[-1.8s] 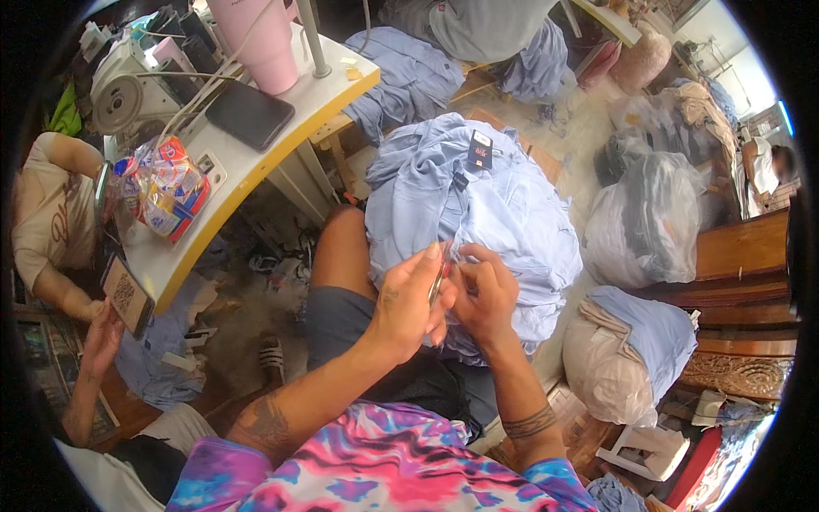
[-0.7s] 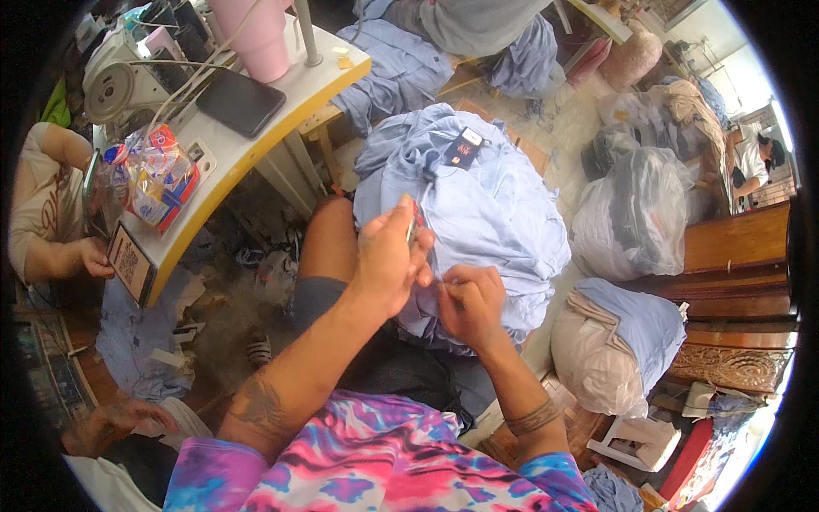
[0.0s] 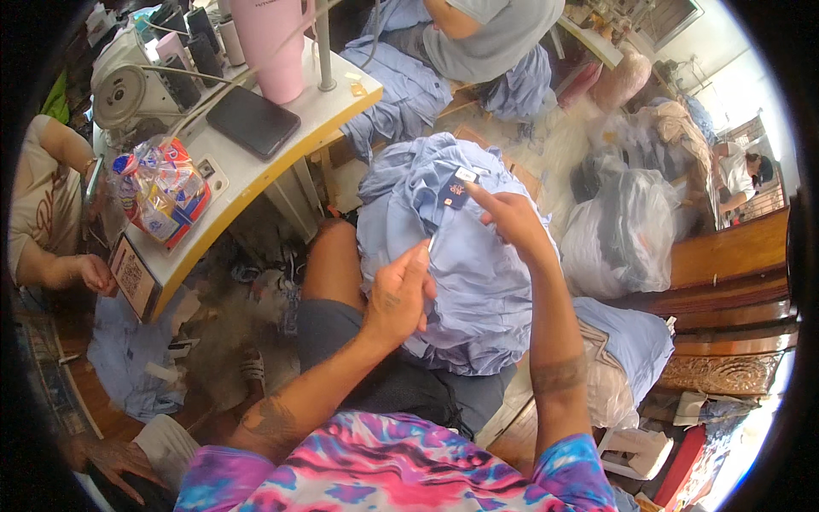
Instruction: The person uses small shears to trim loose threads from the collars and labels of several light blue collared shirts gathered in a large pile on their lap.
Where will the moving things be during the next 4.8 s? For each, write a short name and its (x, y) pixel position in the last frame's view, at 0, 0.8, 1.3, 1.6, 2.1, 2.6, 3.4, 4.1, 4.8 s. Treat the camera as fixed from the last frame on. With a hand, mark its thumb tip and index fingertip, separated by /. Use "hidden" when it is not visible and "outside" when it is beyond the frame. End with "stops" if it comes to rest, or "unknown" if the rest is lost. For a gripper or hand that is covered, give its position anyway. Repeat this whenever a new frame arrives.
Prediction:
small red-handled thread shears: (429, 247) (413, 274) (397, 264) (385, 245) (456, 251) (446, 232) (451, 231) (446, 291) (445, 287)
light blue collared shirt with tag: (442, 224) (415, 226) (418, 231) (419, 235) (440, 218) (491, 227) (474, 228) (461, 239) (460, 239)
left hand: (423, 254)/(433, 246) (399, 257)/(420, 264) (386, 248)/(405, 261) (367, 228)/(387, 239) (446, 252)/(462, 238) (456, 241)/(448, 228) (441, 228)/(452, 254) (450, 297)/(448, 304) (453, 296)/(448, 301)
right hand: (473, 198)/(486, 211) (433, 296)/(440, 251) (418, 281)/(415, 265) (411, 282)/(415, 275) (466, 258)/(467, 232) (595, 217)/(579, 213) (471, 283)/(483, 276) (459, 304)/(467, 304) (457, 303)/(463, 299)

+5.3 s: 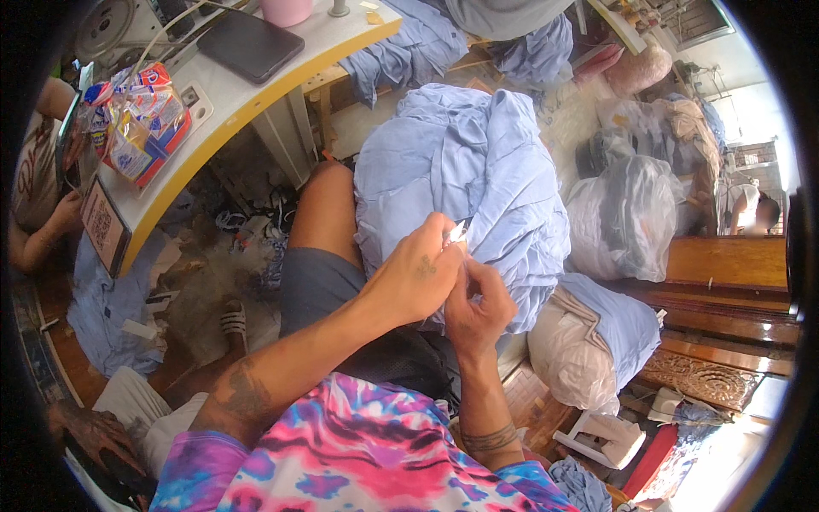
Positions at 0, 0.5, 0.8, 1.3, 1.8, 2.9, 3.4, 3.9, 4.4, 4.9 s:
small red-handled thread shears: (456, 234) (450, 196) (449, 161) (510, 217) hidden (441, 266) (428, 268) (418, 262) (419, 252) (409, 235)
light blue collared shirt with tag: (473, 192) (471, 189) (478, 185) (485, 169) (508, 188) (479, 201) (460, 198) (448, 197) (444, 195) (437, 191)
left hand: (458, 242)/(451, 233) (458, 198)/(458, 205) (461, 167)/(461, 177) (508, 233)/(504, 215) (509, 257)/(514, 229) (454, 277)/(452, 271) (436, 279)/(435, 276) (422, 273)/(426, 271) (423, 259)/(430, 260) (414, 240)/(420, 239)
right hand: (460, 266)/(465, 263) (463, 253)/(470, 272) (465, 264)/(473, 285) (481, 265)/(532, 219) (570, 246)/(568, 221) (467, 262)/(478, 268) (453, 267)/(460, 267) (441, 262)/(450, 267) (437, 260)/(446, 266) (431, 248)/(447, 257)

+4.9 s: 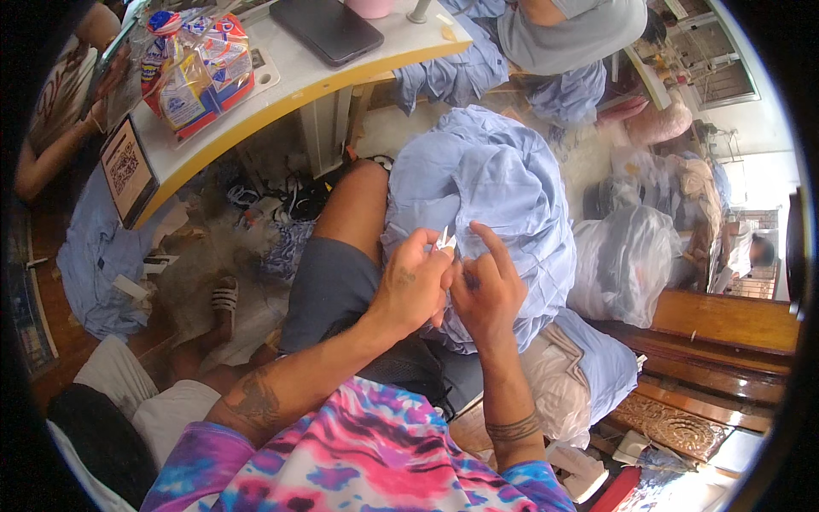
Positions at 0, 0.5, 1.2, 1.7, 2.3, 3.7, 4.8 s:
small red-handled thread shears: (443, 244) (445, 244) (434, 230) (423, 235) (409, 189) (479, 227) (467, 214)
light blue collared shirt with tag: (476, 209) (475, 208) (474, 206) (473, 210) (470, 211) (518, 199) (508, 198)
left hand: (448, 251)/(451, 250) (449, 254)/(445, 246) (442, 237)/(434, 232) (429, 243)/(426, 237) (416, 195)/(418, 197) (478, 244)/(493, 211) (474, 235)/(482, 207)
right hand: (460, 261)/(475, 271) (452, 262)/(468, 264) (447, 254)/(459, 252) (440, 262)/(452, 267) (444, 280)/(458, 291) (502, 235)/(500, 220) (475, 233)/(468, 231)

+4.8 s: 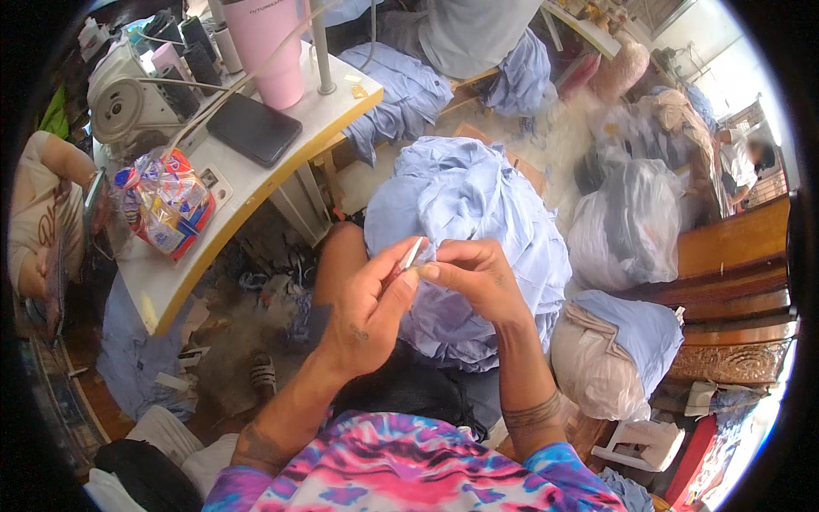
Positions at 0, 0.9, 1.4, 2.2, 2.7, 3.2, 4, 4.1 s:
small red-handled thread shears: (408, 259) (440, 292) (434, 295) (397, 274) (505, 262) (482, 276) (433, 307) (433, 311)
light blue collared shirt with tag: (458, 224) (468, 232) (463, 234) (492, 257) (533, 266) (498, 253) stops
left hand: (415, 277)/(423, 246) (443, 310)/(443, 290) (441, 310)/(435, 293) (413, 275)/(410, 273) (522, 273)/(516, 262) (425, 369)/(422, 363) (464, 296)/(461, 291) (462, 300)/(462, 294)
right hand: (427, 270)/(422, 270) (469, 291)/(459, 284) (457, 293)/(450, 287) (566, 203)/(578, 193) (583, 282)/(579, 275) (566, 210)/(563, 203) (541, 244)/(546, 239) (528, 266)/(525, 262)

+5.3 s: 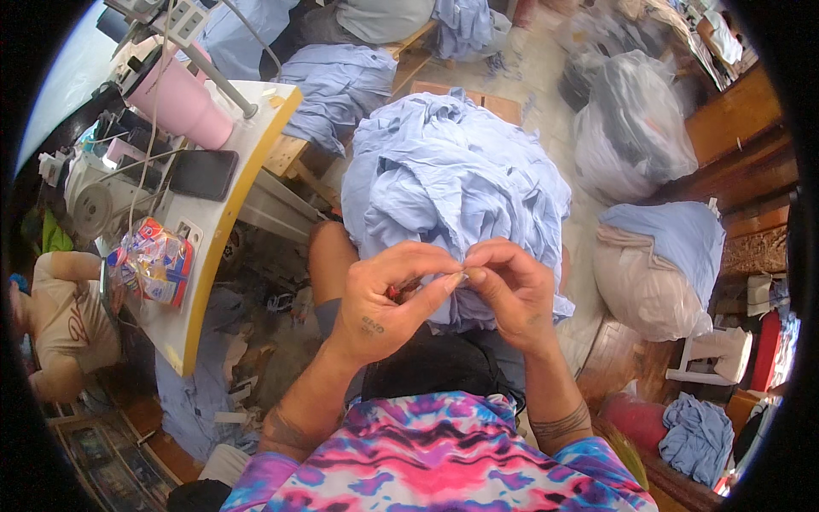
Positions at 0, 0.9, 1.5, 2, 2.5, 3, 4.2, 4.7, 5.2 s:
small red-handled thread shears: (401, 289) (396, 278) (392, 258) (393, 241) (396, 253) (398, 255) (388, 252) stops
light blue collared shirt with tag: (454, 205) (446, 200) (439, 194) (436, 200) (435, 200) (434, 204) (445, 200) (443, 203) (439, 202)
left hand: (445, 282)/(452, 270) (440, 276)/(446, 267) (437, 264)/(441, 256) (431, 258)/(435, 257) (434, 266)/(434, 259) (437, 267)/(440, 261) (428, 258)/(432, 253) (423, 266)/(427, 261) (420, 254)/(419, 260)
right hand: (471, 274)/(466, 262) (467, 273)/(465, 267) (456, 275)/(457, 250) (459, 260)/(460, 255) (459, 261)/(461, 253) (463, 259)/(461, 246) (468, 250)/(453, 248) (462, 254)/(446, 266) (455, 254)/(444, 274)

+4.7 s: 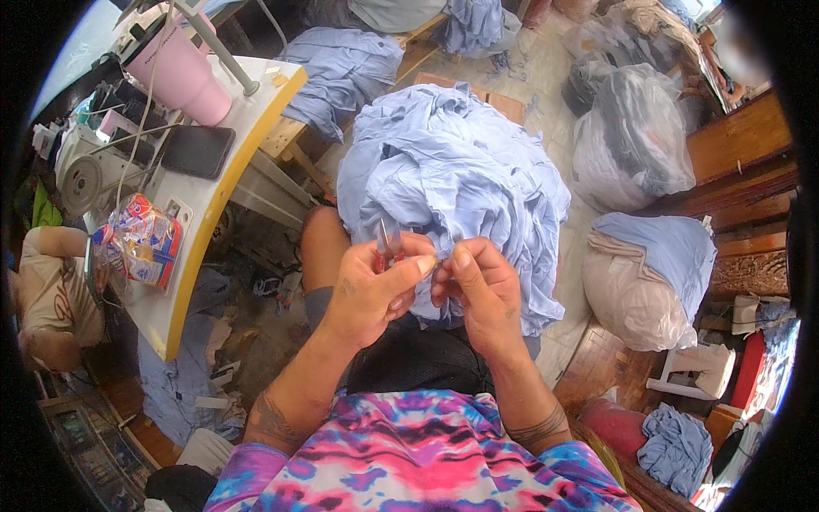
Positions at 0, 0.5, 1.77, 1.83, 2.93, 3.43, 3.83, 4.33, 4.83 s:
small red-handled thread shears: (385, 247) (385, 242) (399, 278) (399, 278) (390, 278) (364, 268) (396, 240) (402, 239) (387, 245)
light blue collared shirt with tag: (448, 198) (445, 197) (423, 198) (422, 198) (418, 198) (431, 195) (400, 198) (419, 196) (438, 197)
left hand: (424, 261)/(427, 256) (422, 249)/(420, 255) (415, 290)/(412, 266) (415, 290)/(412, 266) (391, 287)/(399, 276) (380, 275)/(386, 248) (425, 234)/(424, 239) (426, 241)/(423, 244) (412, 251)/(415, 261)
right hand: (464, 251)/(446, 263) (458, 252)/(444, 271) (442, 244)/(431, 262) (442, 244)/(431, 262) (417, 253)/(414, 263) (440, 230)/(432, 246) (450, 230)/(441, 238) (462, 242)/(456, 251) (440, 261)/(436, 272)

